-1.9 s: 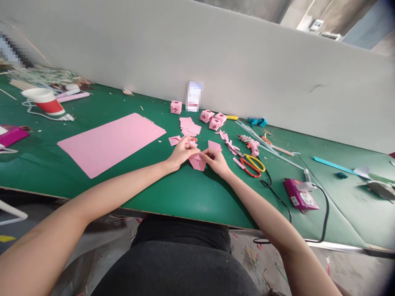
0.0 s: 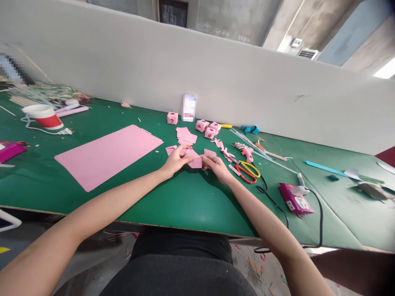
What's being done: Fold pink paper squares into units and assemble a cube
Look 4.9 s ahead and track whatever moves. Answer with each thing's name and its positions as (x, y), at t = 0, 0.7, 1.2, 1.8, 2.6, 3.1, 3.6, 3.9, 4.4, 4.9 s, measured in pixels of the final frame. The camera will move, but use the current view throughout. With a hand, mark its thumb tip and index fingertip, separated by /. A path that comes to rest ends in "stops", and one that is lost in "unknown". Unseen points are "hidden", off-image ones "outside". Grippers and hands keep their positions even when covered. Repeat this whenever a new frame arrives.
right hand: (201, 157)/(199, 160) (198, 161)/(197, 162) (197, 160)/(198, 163) (197, 160)/(202, 165) (202, 156)/(201, 159) (206, 152)/(202, 161) (201, 157)/(201, 162) (200, 157)/(201, 164) (199, 157)/(200, 166) (196, 160)/(199, 169)

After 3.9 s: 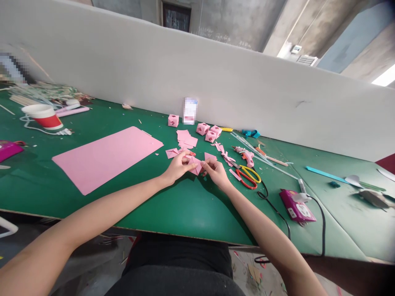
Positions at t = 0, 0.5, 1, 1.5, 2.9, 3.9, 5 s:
right hand: (200, 161)/(201, 168) (200, 161)/(200, 170) (196, 164)/(199, 173) (197, 163)/(197, 171) (198, 164)/(199, 169) (196, 168)/(199, 171) (198, 164)/(200, 169)

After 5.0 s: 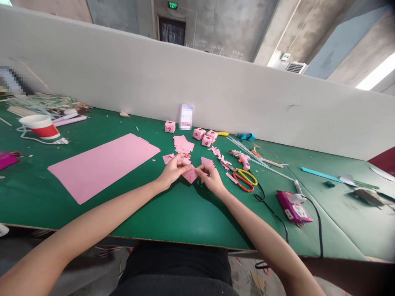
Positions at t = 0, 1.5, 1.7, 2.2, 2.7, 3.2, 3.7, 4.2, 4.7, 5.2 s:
folded pink paper unit: (190, 174) (186, 163) (180, 162) stops
pink paper triangle: (207, 163) (206, 166) (207, 166) (206, 166) (205, 165) (205, 166) (208, 165) (203, 163) (198, 156) (202, 163)
left hand: (194, 165)/(188, 156) (190, 152)/(188, 138) (195, 155)/(194, 143) (193, 160)/(196, 151) (196, 160)/(196, 150) (187, 141)/(188, 135) (204, 158)/(200, 148) (202, 162)/(193, 147) (195, 156)/(188, 146) (202, 166)/(197, 153)
right hand: (194, 168)/(197, 174) (208, 161)/(205, 161) (218, 157)/(214, 156) (210, 161)/(206, 159) (202, 169)/(204, 164) (204, 169)/(203, 160) (208, 163)/(210, 159) (209, 160)/(208, 161) (214, 159)/(214, 158) (208, 164)/(207, 160)

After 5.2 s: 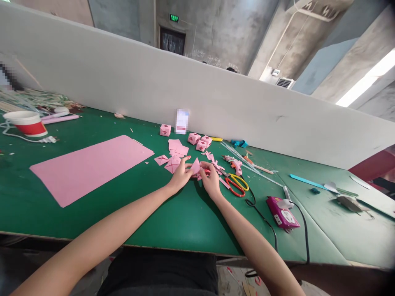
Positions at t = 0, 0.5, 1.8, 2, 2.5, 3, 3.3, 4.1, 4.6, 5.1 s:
left hand: (196, 170)/(191, 158) (199, 173)/(194, 159) (193, 167)/(189, 161) (193, 171)/(189, 161) (187, 165)/(182, 159) (191, 168)/(184, 160) (190, 168)/(184, 159) (190, 169)/(183, 158) (190, 169)/(183, 159) (187, 164)/(179, 159)
right hand: (201, 168)/(201, 164) (196, 167)/(202, 161) (198, 166)/(194, 170) (193, 171)/(193, 170) (194, 167)/(195, 166) (192, 168)/(191, 168) (191, 168)/(190, 169) (191, 169)/(190, 171) stops

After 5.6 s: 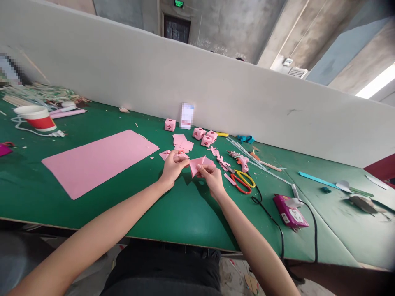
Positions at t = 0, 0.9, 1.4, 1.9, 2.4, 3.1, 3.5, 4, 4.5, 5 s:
left hand: (191, 159)/(183, 153) (190, 158)/(181, 150) (188, 157)/(179, 150) (193, 159)/(185, 150) (193, 160)/(185, 152) (192, 159)/(186, 153) (191, 160)/(185, 153) (192, 161)/(185, 152) (200, 166)/(191, 152) (194, 169)/(197, 156)
right hand: (197, 164)/(197, 169) (190, 169)/(194, 170) (186, 174)/(193, 169) (201, 162)/(202, 166) (203, 162)/(206, 168) (205, 162)/(208, 168) (206, 162)/(208, 167) (211, 157)/(205, 161) (201, 163)/(202, 169) (198, 170)/(197, 172)

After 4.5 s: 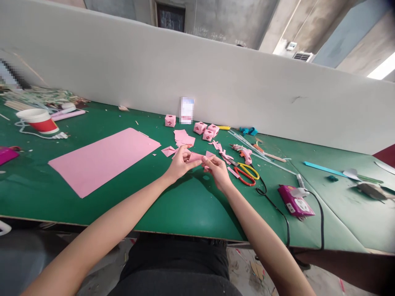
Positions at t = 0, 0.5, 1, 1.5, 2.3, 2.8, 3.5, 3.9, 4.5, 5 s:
left hand: (202, 160)/(193, 147) (197, 164)/(199, 151) (197, 163)/(194, 150) (199, 163)/(196, 151) (199, 159)/(190, 147) (200, 160)/(191, 148) (200, 156)/(191, 144) (199, 155)/(190, 143) (200, 157)/(190, 144) (197, 154)/(188, 140)
right hand: (203, 157)/(205, 164) (200, 165)/(200, 167) (207, 162)/(207, 159) (207, 163)/(207, 165) (206, 158)/(207, 163) unknown

